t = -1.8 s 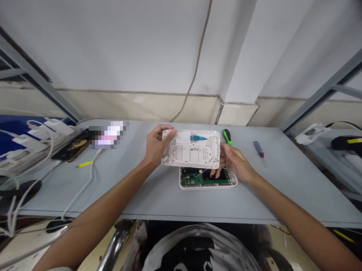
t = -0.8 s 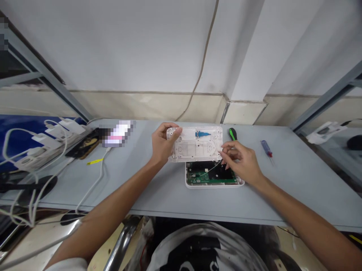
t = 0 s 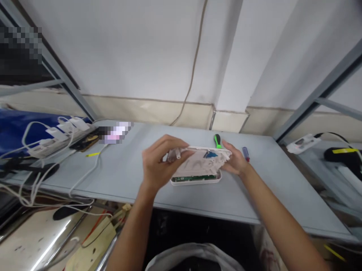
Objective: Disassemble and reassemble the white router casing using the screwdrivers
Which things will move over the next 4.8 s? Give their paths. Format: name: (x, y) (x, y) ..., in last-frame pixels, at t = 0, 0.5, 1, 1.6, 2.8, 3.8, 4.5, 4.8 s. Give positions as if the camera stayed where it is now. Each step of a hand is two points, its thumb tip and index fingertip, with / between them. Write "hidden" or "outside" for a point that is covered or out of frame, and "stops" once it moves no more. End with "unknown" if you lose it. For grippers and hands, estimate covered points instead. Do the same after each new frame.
white vented router cover: (199, 160) (205, 146) (218, 129) (204, 132) (194, 168) (193, 168) (188, 165) (194, 157)
white router body with circuit board: (196, 178) (196, 178) (199, 168) (195, 160) (190, 173) (191, 176) (185, 167) (192, 158)
left hand: (193, 152)/(191, 149) (192, 136)/(193, 123) (188, 185)/(191, 146) (217, 183)/(225, 170) (179, 181)/(192, 151) (177, 178)/(186, 156) (169, 178)/(176, 150) (177, 169)/(171, 133)
right hand: (221, 142)/(208, 159) (224, 140)/(201, 147) (221, 153)/(213, 130) (205, 155)/(207, 126) (203, 185)/(193, 160) (198, 181)/(195, 160) (204, 165)/(203, 168) (211, 147)/(210, 145)

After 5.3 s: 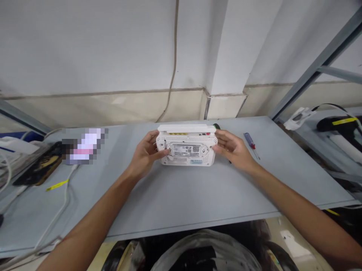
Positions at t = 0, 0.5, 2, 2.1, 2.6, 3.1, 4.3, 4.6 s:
white router body with circuit board: (187, 143) (189, 153) (189, 162) (184, 156) stops
small purple-handled screwdriver: (251, 142) (251, 142) hidden (254, 143) (232, 139) (218, 156) (216, 166) (215, 169)
left hand: (170, 151)/(164, 133) (173, 148)/(169, 136) (180, 170)/(184, 146) (174, 163)/(179, 144) (175, 163)/(177, 141) (177, 164)/(177, 141) stops
right hand: (212, 148)/(208, 134) (215, 151)/(216, 146) (242, 131)/(243, 128) (244, 139)/(246, 127) (232, 133)/(234, 126) (216, 155)/(220, 149) (216, 163)/(223, 165) (212, 166)/(215, 165)

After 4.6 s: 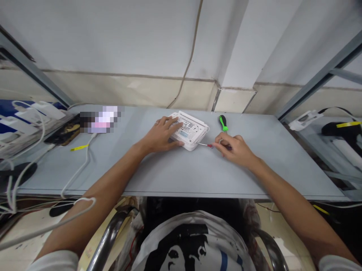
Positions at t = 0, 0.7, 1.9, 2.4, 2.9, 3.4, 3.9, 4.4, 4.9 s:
small purple-handled screwdriver: (216, 146) (209, 149) hidden hidden (209, 145) (214, 147) (209, 157) stops
left hand: (184, 143)/(184, 124) (184, 144)/(183, 124) (185, 147)/(184, 127) (186, 146)/(185, 126) (190, 145)/(192, 126) (194, 150)/(211, 122) (195, 148)/(210, 126) stops
right hand: (213, 145)/(216, 146) (205, 149)/(212, 157) (200, 138)/(197, 136) (201, 144)/(207, 148) (215, 147)/(217, 150) (216, 152)/(222, 156) (210, 141)/(205, 144) (211, 143)/(203, 146) (205, 141)/(204, 142)

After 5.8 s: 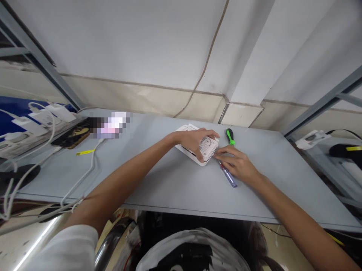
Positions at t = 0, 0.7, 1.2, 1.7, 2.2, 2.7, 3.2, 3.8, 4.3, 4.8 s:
left hand: (202, 164)/(219, 140) (203, 163)/(221, 139) (203, 164)/(220, 138) (203, 163)/(220, 139) (203, 163)/(218, 140) (202, 163)/(218, 140) (202, 164)/(217, 141) (203, 165)/(217, 141) (206, 167)/(217, 143) (187, 146)/(190, 133)
right hand: (222, 159)/(214, 159) (224, 159)/(214, 158) (224, 158)/(214, 157) (222, 159)/(212, 158) (224, 158)/(213, 157) (223, 166)/(211, 167) (224, 164)/(214, 165) (224, 164)/(214, 166) (223, 157)/(213, 152) (215, 150)/(209, 150)

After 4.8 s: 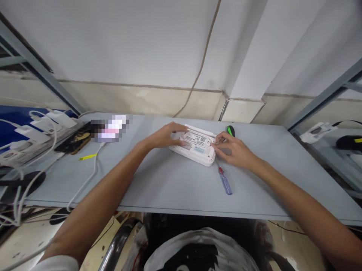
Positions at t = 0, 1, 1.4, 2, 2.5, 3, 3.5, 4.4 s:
white vented router cover: (195, 145) (206, 147) stops
white router body with circuit board: (194, 154) (206, 157) stops
left hand: (187, 146)/(190, 132) (195, 139)/(194, 136) (193, 136)/(192, 136) stops
right hand: (217, 148)/(210, 149) (234, 148)/(233, 150) (234, 147)/(233, 148) (231, 138)/(230, 139) (225, 136)/(222, 133) (224, 138)/(221, 137) (231, 141)/(225, 136) (241, 161)/(241, 158)

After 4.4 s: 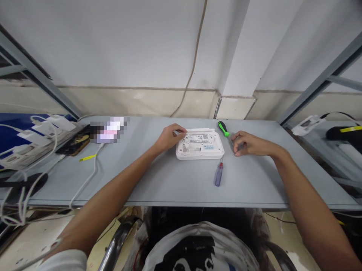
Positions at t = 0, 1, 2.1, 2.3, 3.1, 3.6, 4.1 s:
right hand: (233, 156)/(234, 153) (187, 145)/(187, 148) (186, 154)/(187, 161) (192, 153)/(188, 157) (195, 172)/(195, 177) (185, 147)/(184, 150) (181, 149)/(179, 153)

